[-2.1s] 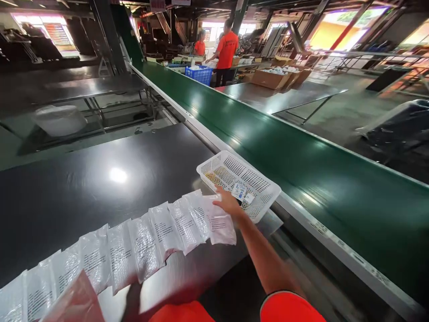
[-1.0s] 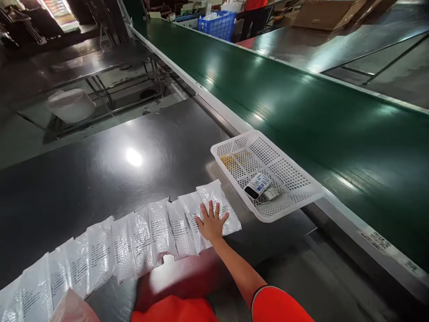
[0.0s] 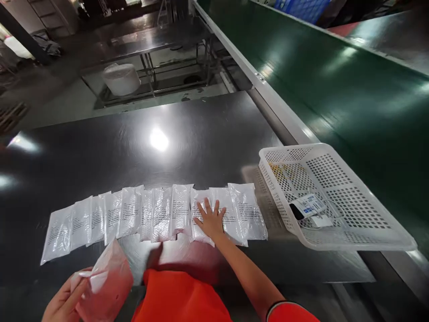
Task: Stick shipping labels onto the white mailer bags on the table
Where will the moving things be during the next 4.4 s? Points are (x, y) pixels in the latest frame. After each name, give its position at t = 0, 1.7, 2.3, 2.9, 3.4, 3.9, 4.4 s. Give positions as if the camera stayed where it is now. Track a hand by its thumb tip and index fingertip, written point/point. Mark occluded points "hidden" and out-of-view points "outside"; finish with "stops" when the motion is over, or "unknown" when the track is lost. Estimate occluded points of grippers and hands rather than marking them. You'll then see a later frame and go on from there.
white mailer bag: (106, 284) (164, 266) (227, 260) (275, 256) (328, 225) (301, 227) (294, 216)
left hand: (87, 277)/(91, 271) (128, 302)/(147, 297) unknown
right hand: (198, 218)/(200, 203) (172, 256)/(172, 239) (155, 306)/(161, 299) (277, 264)/(272, 254) (339, 223)/(328, 222) (309, 226)/(307, 223) (253, 220)/(251, 204)

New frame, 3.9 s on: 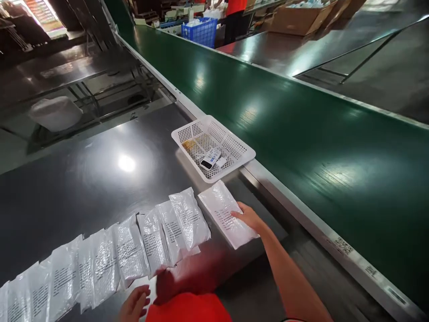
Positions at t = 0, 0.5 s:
white mailer bag: (227, 214) (220, 206)
right hand: (231, 210)/(231, 208) (193, 223)/(189, 209)

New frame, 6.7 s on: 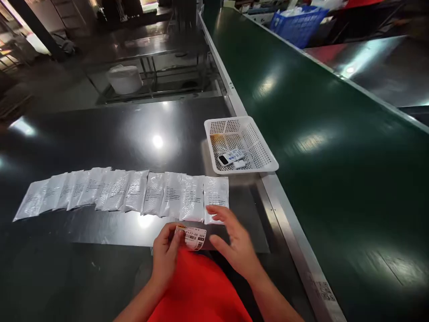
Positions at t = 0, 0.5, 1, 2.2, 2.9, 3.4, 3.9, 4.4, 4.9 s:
strip of shipping labels: (194, 238) (224, 231) (221, 236) (201, 233) (193, 233) (175, 235) (160, 235) (163, 222) (165, 237)
left hand: (181, 229)/(184, 230) (229, 230)/(228, 232) (223, 242)/(221, 245) (200, 240)/(203, 239) (191, 227)/(193, 236) (176, 250)/(180, 248) (157, 248)/(165, 248) (160, 217)/(163, 223) (164, 246)/(167, 252)
right hand: (206, 231)/(206, 210) (227, 222)/(225, 226) (218, 189)/(217, 190) (198, 213)/(197, 210) (192, 187)/(192, 190) (185, 203)/(187, 190) (161, 212)/(163, 209) (167, 200)/(168, 202) (170, 190)/(175, 181)

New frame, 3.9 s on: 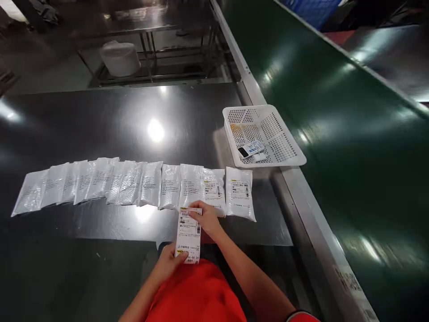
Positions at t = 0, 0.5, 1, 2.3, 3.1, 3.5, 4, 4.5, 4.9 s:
strip of shipping labels: (188, 235) (188, 220) (188, 235) (161, 222) (141, 221) (110, 245) (121, 223) (142, 225) (109, 217)
left hand: (188, 250)/(192, 248) (185, 215)/(186, 221) (190, 246)/(191, 250) (153, 219)/(155, 225) (134, 235)/(143, 232) (95, 266)/(111, 263) (114, 211)/(120, 219) (138, 238)/(143, 241) (105, 233)/(116, 232)
right hand: (189, 210)/(187, 207) (190, 196)/(190, 198) (186, 184)/(190, 174) (163, 194)/(163, 196) (161, 186)/(165, 175) (125, 218)/(129, 211) (125, 201)/(127, 202) (150, 172)/(155, 167) (141, 185)/(146, 174)

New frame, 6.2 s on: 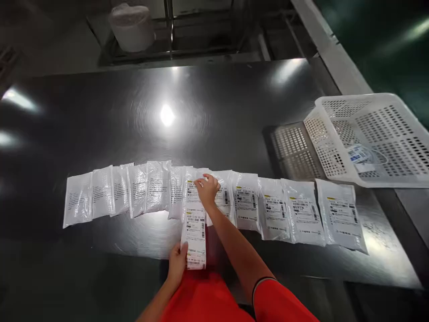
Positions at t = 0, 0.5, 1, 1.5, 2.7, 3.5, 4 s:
strip of shipping labels: (195, 240) (180, 250) (99, 301) outside hidden (129, 270) (132, 256)
shipping label: hidden hidden hidden hidden (180, 193) (172, 205) (172, 205)
left hand: (189, 242)/(191, 247) (172, 273)/(176, 282) (55, 313)/(67, 316) outside/(72, 278) unknown
right hand: (196, 179)/(196, 182) (181, 196)/(186, 181) (131, 291)/(130, 270) (87, 317)/(107, 287) (179, 182)/(180, 176) (136, 240)/(137, 232) (134, 237)/(135, 237)

